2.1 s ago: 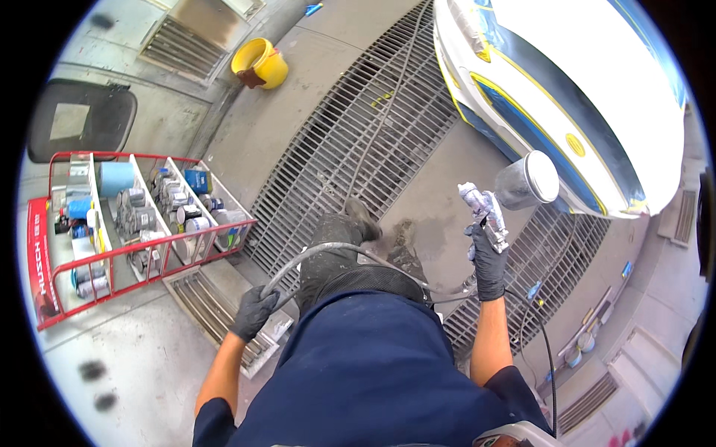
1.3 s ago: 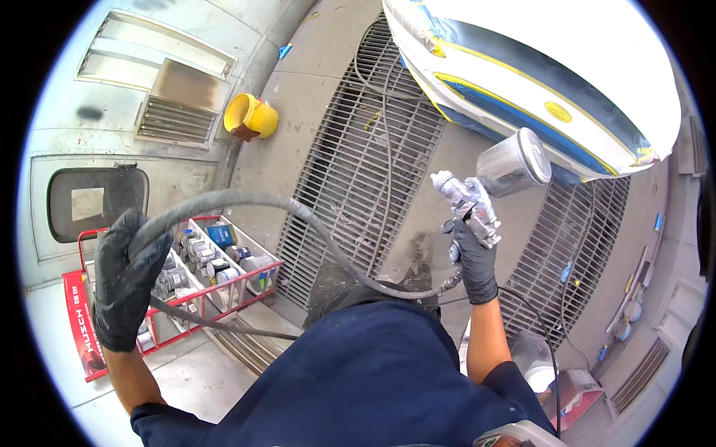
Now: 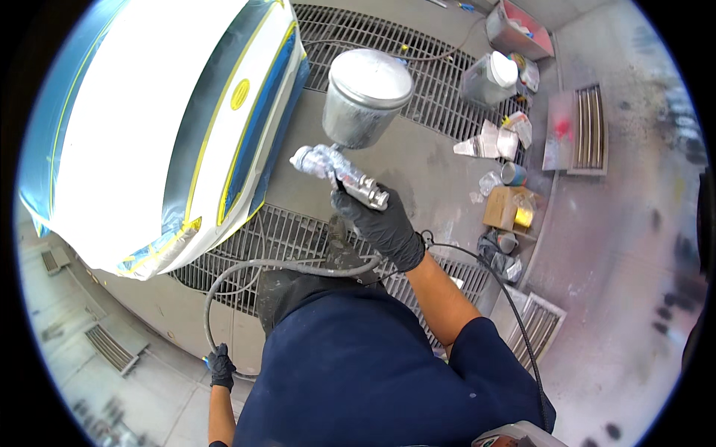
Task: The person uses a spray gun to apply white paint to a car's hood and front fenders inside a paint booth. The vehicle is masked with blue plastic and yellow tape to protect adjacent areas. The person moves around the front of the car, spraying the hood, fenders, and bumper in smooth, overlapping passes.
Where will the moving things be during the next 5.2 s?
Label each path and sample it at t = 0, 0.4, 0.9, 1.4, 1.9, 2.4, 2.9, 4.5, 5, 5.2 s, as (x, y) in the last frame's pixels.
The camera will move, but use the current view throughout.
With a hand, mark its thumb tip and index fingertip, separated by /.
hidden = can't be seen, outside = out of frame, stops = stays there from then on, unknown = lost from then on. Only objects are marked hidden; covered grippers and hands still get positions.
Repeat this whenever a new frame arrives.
silver spray gun with paint cup: (349, 156) (386, 146) (395, 147) (522, 212) (575, 184) (552, 113) (523, 103) (539, 85) (546, 83) (547, 79)
grey air hose: (257, 264) (256, 229) (270, 238) (316, 212) (404, 145) (453, 91) (475, 121) (502, 136) (503, 130) (506, 128)
left hand: (222, 342)/(223, 349) (213, 309)/(210, 318) (222, 304)/(222, 312) (285, 241)/(279, 246) (371, 153)/(354, 160) (428, 83)/(417, 86) (480, 111)/(479, 113) (522, 125)/(516, 127) stops
right hand: (338, 201)/(337, 192) (359, 189)/(362, 184) (358, 191)/(361, 187) (504, 234)/(507, 223) (562, 189)/(561, 188) (544, 111)/(543, 114) (523, 109)/(521, 110) (540, 88)/(536, 89) (546, 86)/(542, 88) (548, 83)/(544, 84)

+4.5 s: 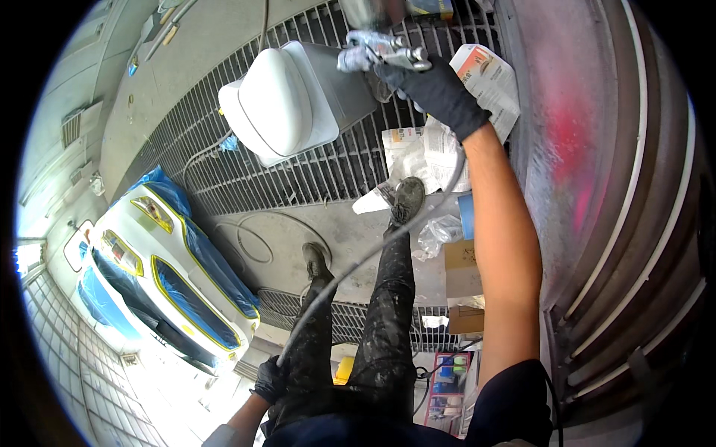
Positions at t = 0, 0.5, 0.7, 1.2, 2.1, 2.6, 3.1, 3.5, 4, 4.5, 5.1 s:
silver spray gun with paint cup: (378, 45) (377, 35) (352, 33) (326, 235) (73, 281) (97, 239) (107, 230) (119, 200) (117, 191) (144, 207) (122, 205)
grey air hose: (352, 268) (348, 257) (345, 263) (309, 315) (184, 306) (177, 268) (160, 243) (172, 210) (182, 194) (183, 191) (173, 188)
left hand: (290, 363)/(288, 362) (284, 361)/(282, 370) (283, 362)/(281, 373) (264, 359)/(268, 360) (210, 360)/(220, 361) (180, 313)/(187, 319) (149, 284)/(154, 289) (144, 237)/(148, 242) (151, 230)/(161, 236) (159, 235)/(167, 240) (151, 230)/(159, 237)
right hand: (376, 72)/(380, 70) (373, 67)/(380, 69) (353, 69)/(360, 68) (324, 285)/(331, 270) (82, 295)/(82, 288) (101, 245)/(102, 240) (109, 233)/(111, 230) (122, 203)/(123, 200) (123, 195)/(124, 193) (142, 204)/(145, 201) (120, 203)/(123, 202)

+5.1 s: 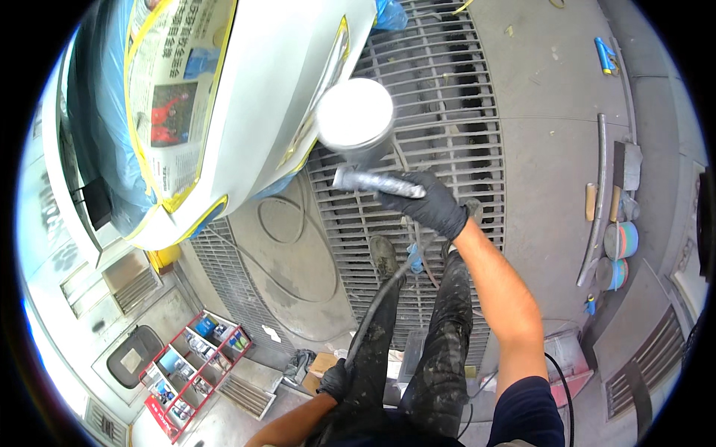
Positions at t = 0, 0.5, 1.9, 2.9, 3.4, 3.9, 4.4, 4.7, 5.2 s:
silver spray gun with paint cup: (367, 165) (482, 17) hidden hidden hidden hidden hidden hidden hidden
grey air hose: (386, 286) (374, 238) (468, 36) hidden hidden hidden hidden hidden hidden
left hand: (355, 367)/(345, 364) (348, 359)/(341, 361) (579, 92)/(574, 120) unknown
right hand: (382, 193)/(381, 179) (472, 60)/(469, 60) unknown

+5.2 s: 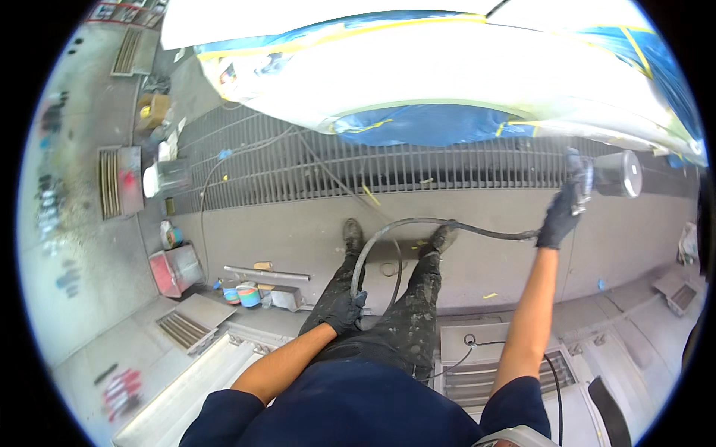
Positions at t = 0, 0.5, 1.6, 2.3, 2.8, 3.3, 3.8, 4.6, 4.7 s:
silver spray gun with paint cup: (588, 177) (404, 166) (467, 169) (458, 171) (386, 171) (360, 171) (363, 171) (462, 148) (471, 152)
grey air hose: (408, 221) (363, 241) (401, 236) (367, 219) (374, 217) (377, 186) (364, 192) (384, 154) (386, 152)
left hand: (366, 295)/(362, 308) (351, 295)/(348, 298) (381, 301)/(374, 310) (352, 282)/(345, 279) (375, 257)/(369, 244) (381, 205)/(376, 198) (368, 203)/(363, 192) (367, 202)/(370, 195) (367, 202)/(368, 195)
right hand: (563, 185)/(558, 185) (408, 197)/(417, 187) (459, 196)/(464, 192) (440, 186)/(445, 177) (388, 183)/(391, 167) (381, 164)/(375, 159) (379, 169)/(376, 163) (438, 149)/(443, 147) (446, 151)/(452, 149)

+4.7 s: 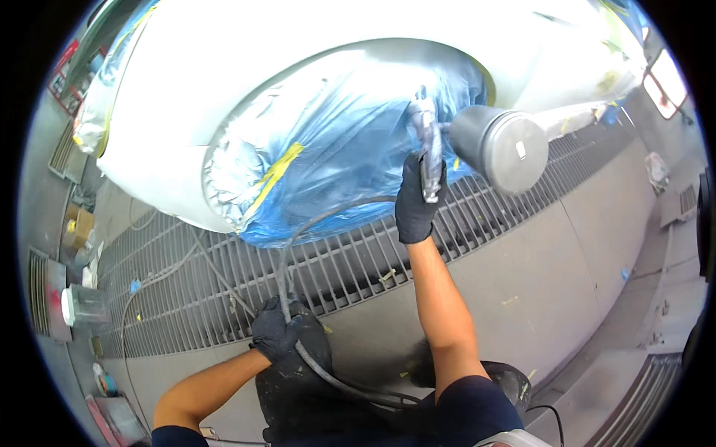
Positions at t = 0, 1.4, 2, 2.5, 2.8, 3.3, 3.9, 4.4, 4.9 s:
silver spray gun with paint cup: (452, 141) (507, 142) (288, 212) (277, 263) (248, 241) (417, 111) (581, 123) (553, 152) (602, 92)
grey air hose: (308, 226) (297, 235) (280, 284) (282, 294) (294, 290) (317, 313) (452, 242) (466, 228) (464, 217)
left hand: (295, 320)/(296, 308) (292, 320)/(291, 306) (293, 319)/(285, 302) (293, 319)/(285, 303) (312, 330)/(300, 307) (320, 401)/(305, 383) (491, 400)/(476, 402) (541, 352)/(525, 359) (532, 392)/(513, 401)
right hand: (409, 160)/(416, 154) (474, 143)/(467, 151) (304, 223)/(300, 200) (302, 272)/(306, 263) (292, 266)/(281, 241) (445, 164)/(436, 152) (584, 138)/(580, 140) (547, 157)/(544, 163) (613, 104)/(603, 107)

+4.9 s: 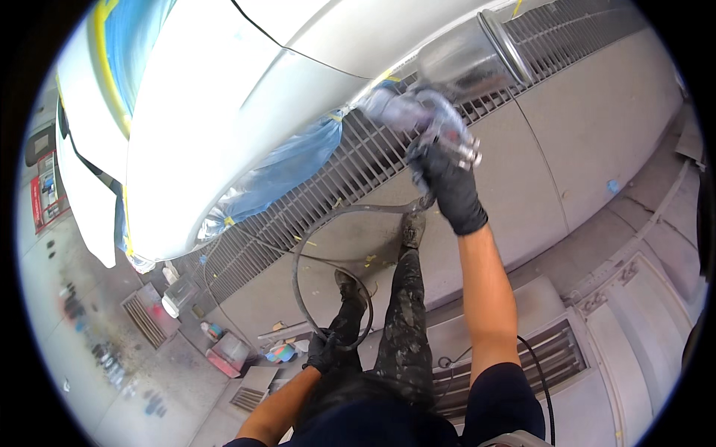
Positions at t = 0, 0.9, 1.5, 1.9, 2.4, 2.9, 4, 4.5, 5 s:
silver spray gun with paint cup: (439, 103) (456, 84) (148, 169) (44, 221) (143, 296) (63, 260) hidden hidden hidden
grey air hose: (330, 216) (334, 221) (281, 263) (249, 306) (226, 335) (238, 313) (68, 296) hidden (34, 194)
left hand: (337, 335)/(332, 334) (308, 322)/(307, 317) (239, 347)/(245, 340) (229, 366)/(234, 364) (228, 380)/(231, 378) (224, 366)/(227, 364) (142, 415)/(147, 422) unknown
right hand: (430, 151)/(416, 150) (447, 115)/(443, 126) (188, 276)/(215, 250) (116, 284)/(130, 251) (161, 319)/(163, 306) (115, 297)/(135, 281) unknown

